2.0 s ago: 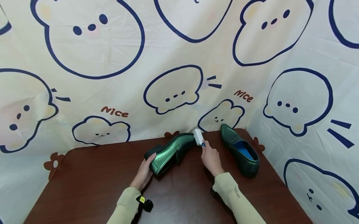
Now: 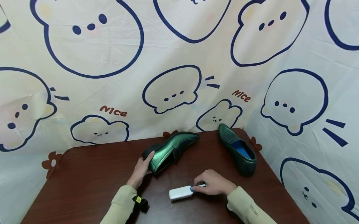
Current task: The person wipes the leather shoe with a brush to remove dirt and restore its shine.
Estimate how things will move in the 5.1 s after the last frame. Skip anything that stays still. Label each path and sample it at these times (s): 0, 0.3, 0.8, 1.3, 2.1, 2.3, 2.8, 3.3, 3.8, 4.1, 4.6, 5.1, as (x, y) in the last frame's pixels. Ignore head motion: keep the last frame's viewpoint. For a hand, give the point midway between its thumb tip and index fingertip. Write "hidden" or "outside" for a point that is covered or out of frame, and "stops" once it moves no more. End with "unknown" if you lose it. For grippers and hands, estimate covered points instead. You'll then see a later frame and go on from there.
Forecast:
green leather loafer: (171, 151) (171, 151) (170, 151) (171, 149) (184, 146) (192, 145) (206, 146) (213, 146) (215, 149) (217, 149) (218, 150) hidden
left hand: (147, 155) (147, 157) (148, 159) (156, 159) (175, 158) (184, 163) (203, 166) (215, 168) (218, 168) (223, 170) (225, 172) unknown
right hand: (189, 190) (189, 193) (181, 166) (173, 157) (184, 144) (191, 141) (204, 137) (209, 138) (213, 141) (215, 142) (216, 143) unknown

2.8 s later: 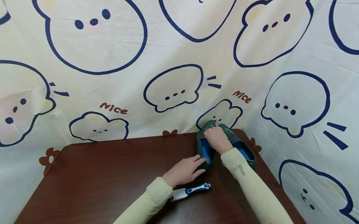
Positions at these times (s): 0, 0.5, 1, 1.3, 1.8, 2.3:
green leather loafer: (206, 146) (213, 146) (215, 149) (217, 149) (218, 150) hidden
left hand: (203, 165) (214, 168) (218, 168) (223, 171) (224, 173) unknown
right hand: (205, 137) (209, 138) (213, 141) (215, 142) (216, 143) unknown

